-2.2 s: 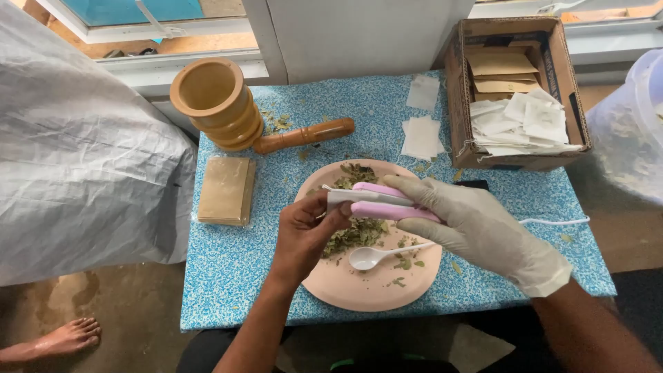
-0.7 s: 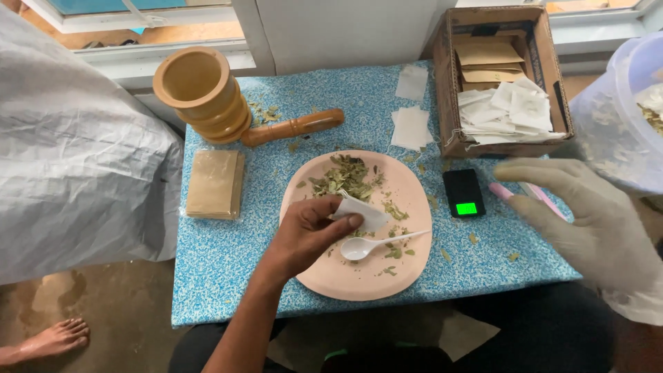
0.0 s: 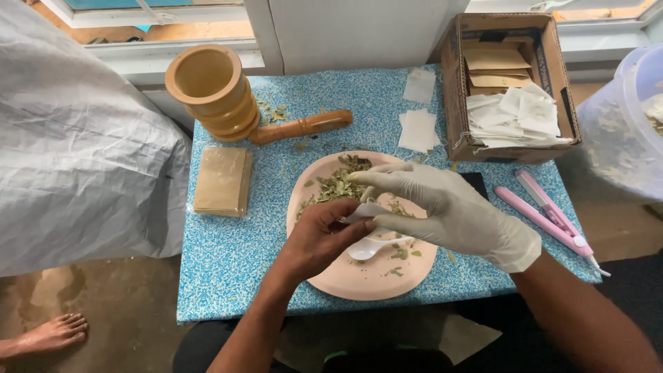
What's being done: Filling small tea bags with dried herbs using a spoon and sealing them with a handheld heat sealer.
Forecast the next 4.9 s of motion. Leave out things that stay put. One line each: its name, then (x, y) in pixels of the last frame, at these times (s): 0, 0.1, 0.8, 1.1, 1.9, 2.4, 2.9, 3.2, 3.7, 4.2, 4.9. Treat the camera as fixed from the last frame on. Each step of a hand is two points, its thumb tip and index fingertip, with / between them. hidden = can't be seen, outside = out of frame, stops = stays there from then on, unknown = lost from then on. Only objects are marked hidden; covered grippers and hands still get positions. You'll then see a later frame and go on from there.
white tea bag: (366, 211) (365, 210) (435, 161) (554, 72) hidden hidden hidden hidden hidden hidden hidden
white tea bag: (417, 131) (417, 131) (417, 131) (417, 131) (417, 131) (414, 127) (411, 131) (405, 128) (360, 208) (366, 209) (354, 204)
left hand: (372, 224)/(376, 224) (372, 222)/(370, 230) (357, 201)/(358, 183) (351, 198)/(356, 185) (341, 189)/(345, 175) (330, 184)/(335, 172) (327, 181)/(334, 171) (335, 188)/(333, 165) (364, 220)/(359, 198) (361, 209)/(358, 200) (360, 206)/(355, 197)
right hand: (374, 222)/(354, 179) (376, 220)/(357, 177) (457, 158)/(448, 144) (576, 61)/(579, 56) (431, 143)/(437, 134) (429, 134)/(428, 138) (418, 126)/(422, 135) (404, 134)/(408, 130) (358, 213)/(362, 210) (389, 172)/(379, 167) (376, 218)/(369, 201)

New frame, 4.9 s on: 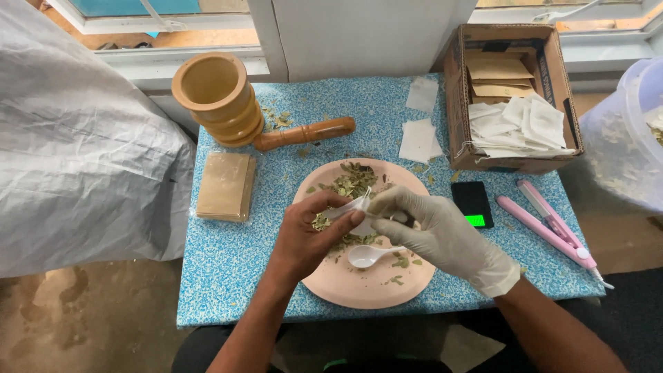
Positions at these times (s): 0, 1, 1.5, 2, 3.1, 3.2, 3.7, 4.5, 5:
white tea bag: (354, 212) (364, 215) (362, 215) (356, 214) (301, 198) (302, 199) (310, 208) (331, 225) (319, 219)
white plastic spoon: (377, 253) (377, 253) (377, 253) (377, 253) (392, 263) (393, 263) (374, 225) (394, 209) (395, 210)
left hand: (360, 214)/(355, 205) (360, 225)/(359, 181) (382, 247)/(376, 185) (364, 227)/(363, 192) (312, 207)/(311, 175) (313, 208)/(312, 176) (318, 220)/(320, 188) (338, 236)/(341, 208) (327, 232)/(329, 202)
right hand: (376, 227)/(369, 210) (394, 217)/(370, 221) (381, 223)/(371, 217) (383, 221)/(365, 198) (412, 256)/(421, 251) (412, 255)/(423, 253) (390, 222)/(395, 216) (418, 208)/(416, 202) (421, 208)/(427, 208)

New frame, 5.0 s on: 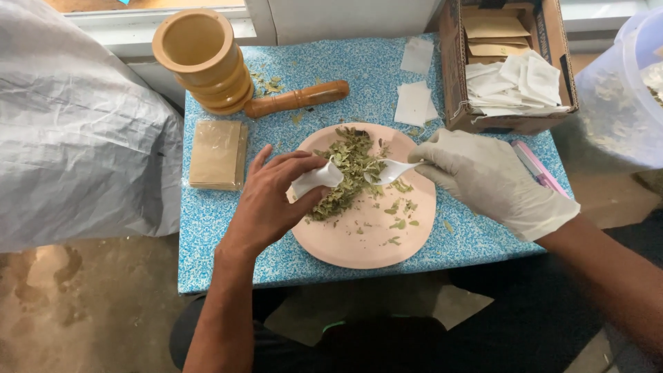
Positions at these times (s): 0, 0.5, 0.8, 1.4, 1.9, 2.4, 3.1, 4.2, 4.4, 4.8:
white tea bag: (318, 179) (310, 177) (308, 178) (312, 183) (326, 187) (332, 187) (334, 188) (315, 171) (317, 172) (320, 175)
white plastic spoon: (394, 170) (390, 181) (403, 161) (373, 173) (393, 156) (378, 167) (346, 165) (394, 152) (377, 170) (376, 176)
left hand: (326, 194)/(327, 163) (320, 191)/(318, 160) (319, 190)/(317, 161) (321, 198)/(321, 171) (333, 199)/(335, 173) (342, 199)/(344, 170) (341, 195)/(335, 174) (317, 180)/(312, 157) (321, 184)/(314, 160) (323, 188)/(317, 164)
right hand: (419, 168)/(425, 167) (414, 178)/(425, 177) (427, 155)/(437, 160) (387, 172)/(394, 167) (415, 156)/(410, 150) (399, 161)/(393, 159) (382, 135)/(392, 163) (421, 140)/(429, 147) (392, 162)/(398, 162) (390, 174)/(391, 166)

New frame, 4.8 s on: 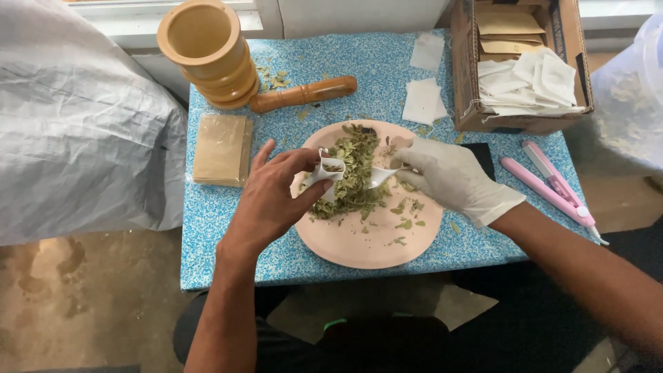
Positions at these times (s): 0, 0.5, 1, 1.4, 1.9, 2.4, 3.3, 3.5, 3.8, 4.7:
white tea bag: (326, 174) (346, 183) (345, 185) (346, 183) (347, 185) (347, 179) (356, 176) (361, 174) (363, 174) (361, 167)
white plastic spoon: (382, 175) (402, 147) (386, 153) (383, 154) (376, 156) (393, 181) (382, 201) stops
left hand: (329, 187)/(324, 163) (349, 193)/(344, 166) (352, 190)/(347, 166) (352, 187)/(344, 170) (352, 188)/(343, 172) (349, 186)/(341, 158) (360, 188)/(350, 164) (359, 186)/(348, 163) (352, 176)/(350, 166) (345, 168)/(342, 163)
right hand: (397, 174)/(398, 165) (422, 148)/(423, 142) (411, 153)/(414, 148) (415, 146)/(402, 136) (428, 137)/(378, 123) (418, 185)/(422, 179) (375, 175)/(380, 168) (384, 168)/(384, 161) (386, 172)/(375, 165) (385, 166)/(387, 124)

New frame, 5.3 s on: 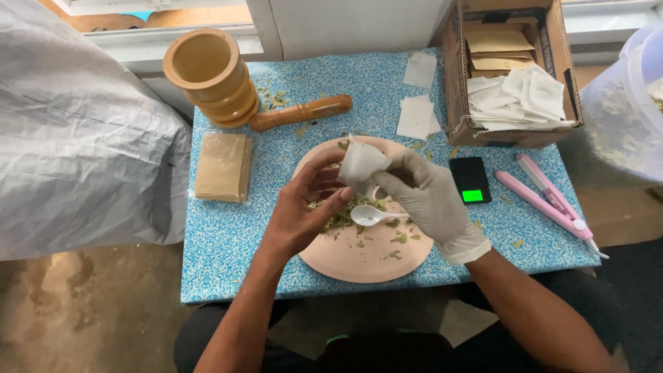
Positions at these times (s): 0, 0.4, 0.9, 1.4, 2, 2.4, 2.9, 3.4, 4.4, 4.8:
white tea bag: (362, 167) (355, 175) (366, 171) (365, 173) (349, 180) (321, 174) (313, 173) (327, 188) (344, 187) (323, 173)
white plastic spoon: (377, 216) (377, 216) (377, 216) (377, 216) (377, 216) (374, 217) (401, 210) (374, 189) (369, 164) (398, 177)
left hand: (353, 192)/(340, 156) (352, 190)/(347, 173) (340, 177)/(296, 121) (331, 185)/(322, 139) (351, 204)/(346, 160) (325, 196)/(326, 153) (317, 196)/(318, 148) (325, 211)/(332, 164) (345, 211)/(345, 176) (329, 196)/(323, 158)
right hand: (374, 175)/(377, 171) (364, 183)/(364, 170) (372, 184)/(374, 179) (374, 188)/(381, 186) (371, 205)/(367, 185) (399, 217)/(398, 208) (432, 189)/(438, 198) (401, 173)/(403, 178) (399, 144)/(412, 150) (426, 177)/(424, 163)

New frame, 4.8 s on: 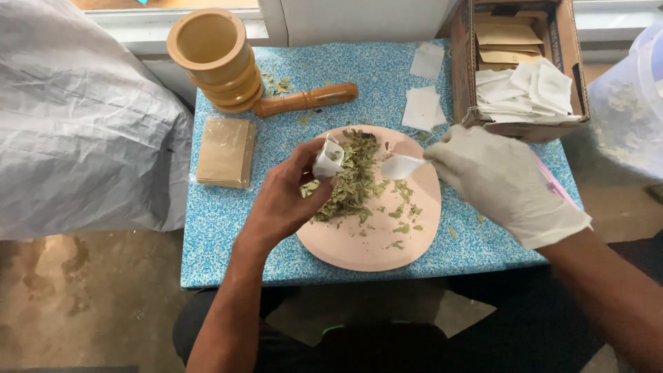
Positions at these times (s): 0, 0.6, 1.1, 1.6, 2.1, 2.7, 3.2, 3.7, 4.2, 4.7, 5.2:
white tea bag: (328, 159) (331, 162) (345, 170) (350, 171) (333, 153) (364, 161) (371, 154) (367, 156) (406, 151) (468, 157) (484, 156)
white plastic spoon: (403, 166) (375, 182) (400, 144) (377, 145) (382, 204) (379, 210) stops
left hand: (334, 183)/(329, 144) (333, 187)/(329, 142) (346, 194)/(345, 160) (352, 193)/(348, 161) (345, 178)/(332, 133) (373, 187)/(355, 148) (359, 175)/(359, 146) (353, 170)/(354, 155) (354, 172)/(348, 145) (321, 159)/(321, 136) (325, 162)/(322, 142)
right hand: (431, 166)/(430, 153) (394, 179)/(396, 172) (434, 147)/(428, 135) (429, 134)/(404, 129) (407, 205)/(405, 196) (373, 166)/(376, 159) (393, 148)/(388, 132) (378, 148)/(369, 138) (420, 162)/(419, 147) (492, 156)/(484, 145) (535, 127)/(522, 115)

